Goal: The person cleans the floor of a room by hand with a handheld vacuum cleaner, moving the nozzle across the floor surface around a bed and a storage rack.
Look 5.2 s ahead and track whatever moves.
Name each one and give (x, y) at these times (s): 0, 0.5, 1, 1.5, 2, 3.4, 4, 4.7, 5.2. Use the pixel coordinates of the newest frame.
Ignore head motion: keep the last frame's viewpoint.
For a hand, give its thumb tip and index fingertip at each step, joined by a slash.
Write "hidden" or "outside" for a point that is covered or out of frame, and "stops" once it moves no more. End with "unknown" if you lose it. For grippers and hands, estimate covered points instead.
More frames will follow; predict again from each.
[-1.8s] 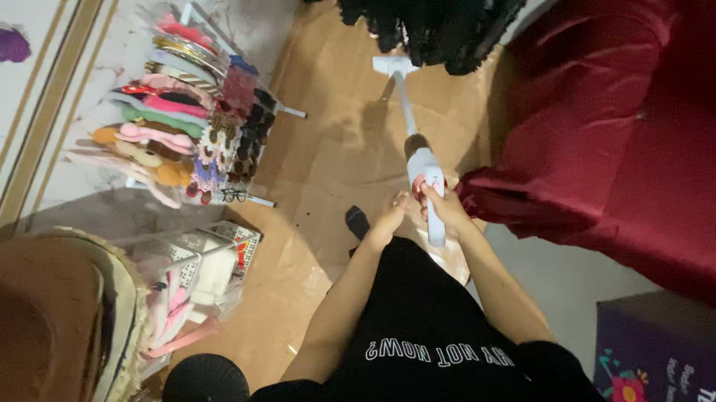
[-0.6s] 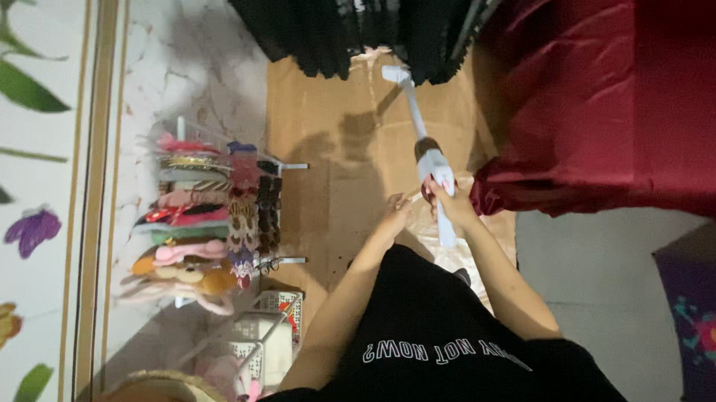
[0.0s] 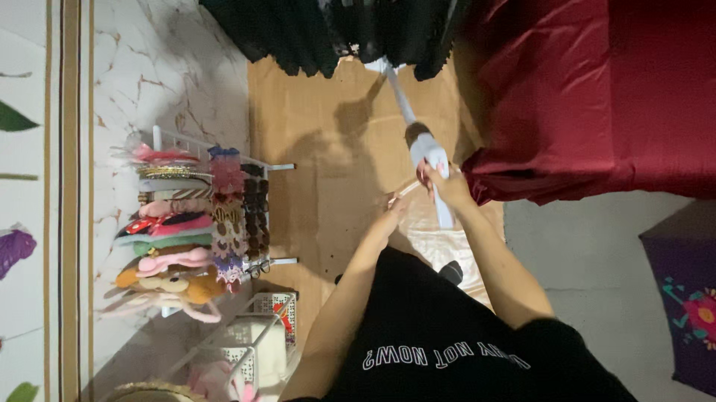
white handheld stick vacuum cleaner: (420, 138) (446, 148) (482, 179) (499, 151) (517, 179) (509, 145) (500, 114) (501, 126) (508, 168)
left hand: (402, 198)/(399, 194) (422, 208)/(416, 205) (458, 212)/(451, 204) (455, 213)/(449, 208) (479, 214)/(471, 208) (470, 202)/(461, 195) (454, 202)/(445, 197) (451, 200)/(444, 197) (469, 203)/(459, 199)
right hand: (425, 166)/(427, 172) (448, 179)/(449, 185) (489, 217)/(485, 221) (495, 178)/(494, 186) (524, 216)/(518, 225) (504, 180)/(497, 190) (497, 144)/(491, 154) (498, 161)/(495, 171) (507, 209)/(504, 213)

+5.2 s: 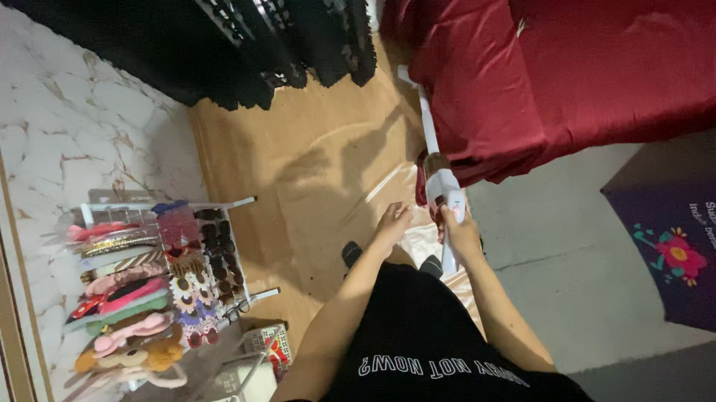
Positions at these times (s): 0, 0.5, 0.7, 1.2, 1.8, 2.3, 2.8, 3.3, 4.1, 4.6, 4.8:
white handheld stick vacuum cleaner: (437, 169) (436, 133) (430, 166) (433, 168) (400, 252) (375, 201) (362, 219) (350, 179) (341, 216) (269, 181) (272, 215)
left hand: (410, 208)/(404, 204) (406, 219)/(402, 214) (409, 217)/(404, 213) (413, 237)/(409, 229) (389, 265)/(386, 256) (361, 279)/(359, 269) (364, 255)/(362, 249) (371, 247)/(370, 243) (362, 236)/(365, 240) (312, 254)/(313, 249) (293, 243)/(294, 236)
right hand: (444, 209)/(443, 213) (434, 155)/(431, 165) (433, 202)/(432, 209) (434, 195)/(432, 204) (409, 300)/(411, 309) (386, 236)/(389, 241) (380, 252)/(382, 258) (370, 208)/(376, 217) (375, 240)/(379, 246) (286, 198)/(294, 204) (295, 238)/(305, 246)

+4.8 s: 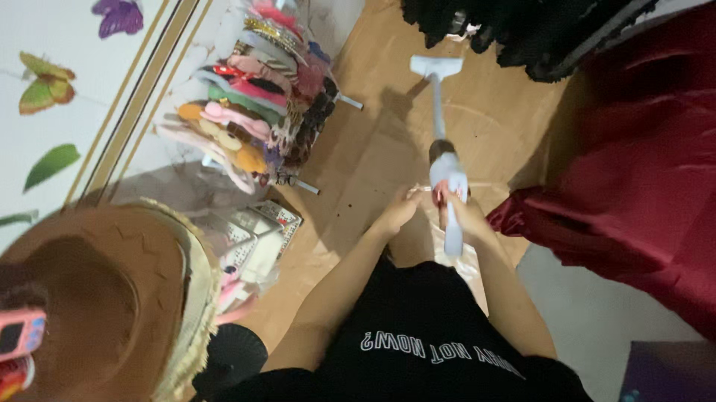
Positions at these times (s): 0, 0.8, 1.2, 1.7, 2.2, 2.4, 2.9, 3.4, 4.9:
white handheld stick vacuum cleaner: (443, 154) (445, 57) (442, 100) (422, 55) (393, 126) (383, 135) (368, 129) (357, 114) (392, 129)
left hand: (420, 189)/(417, 184) (411, 156)/(406, 157) (421, 146)/(418, 149) (405, 155)/(401, 156) (380, 164)/(380, 164) (378, 162)/(379, 160) (375, 176)/(378, 176) (368, 153)/(361, 140) (379, 158)/(385, 152)
right hand: (444, 188)/(441, 201) (446, 81)/(447, 92) (456, 134)/(453, 146) (426, 74)/(424, 87) (412, 157)/(410, 168) (399, 165)/(398, 176) (368, 149)/(367, 159) (401, 154)/(393, 160) (434, 167)/(425, 172)

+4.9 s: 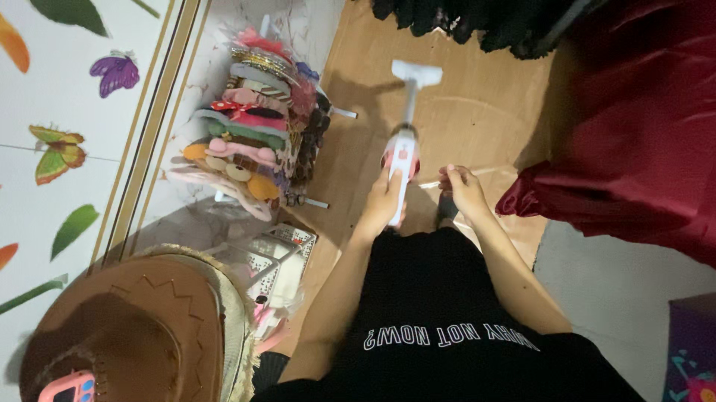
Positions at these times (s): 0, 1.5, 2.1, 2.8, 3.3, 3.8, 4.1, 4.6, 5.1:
white handheld stick vacuum cleaner: (404, 138) (459, 126) (516, 168) (546, 145) (573, 191) (582, 125) (605, 157) (599, 114) (617, 124)
left hand: (396, 171)/(400, 163) (447, 165)/(450, 170) (505, 208)/(505, 202) (537, 178)/(532, 174) (551, 227)/(550, 224) (565, 158)/(555, 158) (583, 189)/(578, 188) (579, 136)/(563, 132) (595, 154)/(576, 155)
right hand: (451, 167)/(442, 172) (477, 175)/(470, 178) (541, 199)/(528, 199) (572, 225)/(558, 227) (572, 209)/(561, 209) (598, 205)/(582, 204) (606, 190)/(591, 190) (625, 200)/(608, 199) (631, 194)/(614, 193)

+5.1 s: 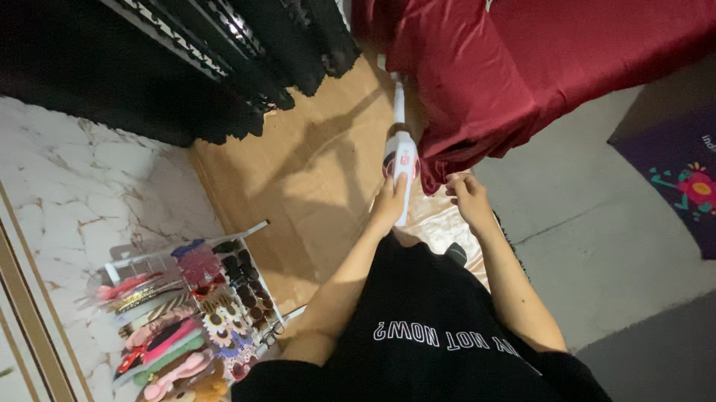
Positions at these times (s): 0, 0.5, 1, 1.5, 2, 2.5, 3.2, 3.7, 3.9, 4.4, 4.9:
white handheld stick vacuum cleaner: (399, 138) (412, 110) (427, 159) (460, 244) (461, 195) (447, 270) (407, 193) (430, 299) (421, 281) (367, 205) (397, 278)
left hand: (403, 175)/(399, 175) (413, 130)/(407, 130) (428, 190)/(425, 188) (486, 285)/(491, 289) (479, 221)/(457, 207) (465, 318)/(462, 309) (428, 213)/(426, 212) (467, 340)/(450, 323) (456, 316)/(452, 305) (390, 219)/(382, 223) (435, 308)/(433, 298)
right hand: (455, 178)/(449, 180) (461, 192)/(454, 195) (476, 219)/(468, 219) (498, 249)/(490, 249) (526, 268)/(516, 266) (503, 267)/(495, 266) (500, 289)/(491, 288) (478, 285)/(471, 283) (477, 285)/(470, 284) (483, 281)/(476, 279) (456, 274)/(450, 274)

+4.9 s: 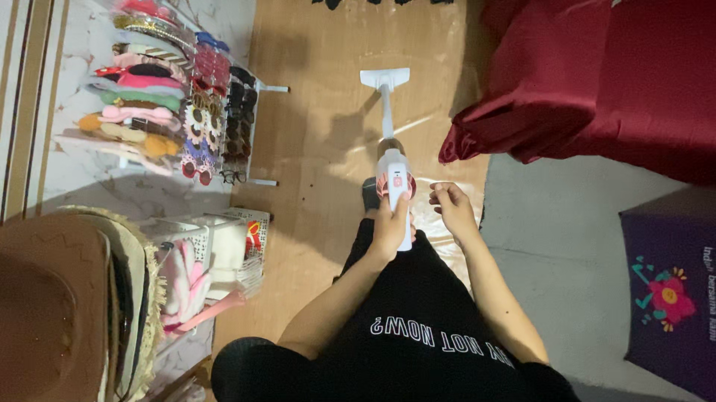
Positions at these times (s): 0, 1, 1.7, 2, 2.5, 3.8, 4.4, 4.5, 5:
white handheld stick vacuum cleaner: (390, 153) (353, 109) (345, 103) (334, 58) (328, 113) (284, 80) (323, 135) (316, 130) (323, 133)
left hand: (406, 195)/(406, 194) (367, 144)/(367, 148) (366, 132)/(351, 129) (353, 76)/(332, 69) (353, 142)/(342, 139) (302, 103)/(295, 110) (354, 162)/(357, 160) (342, 158)/(335, 154) (351, 154)/(335, 149)
right hand: (439, 187)/(432, 188) (414, 138)/(409, 143) (412, 148)/(408, 154) (416, 141)/(411, 145) (393, 139)/(389, 143) (383, 128)/(382, 136) (393, 151)/(388, 155) (395, 152)/(391, 156) (399, 155)/(395, 160)

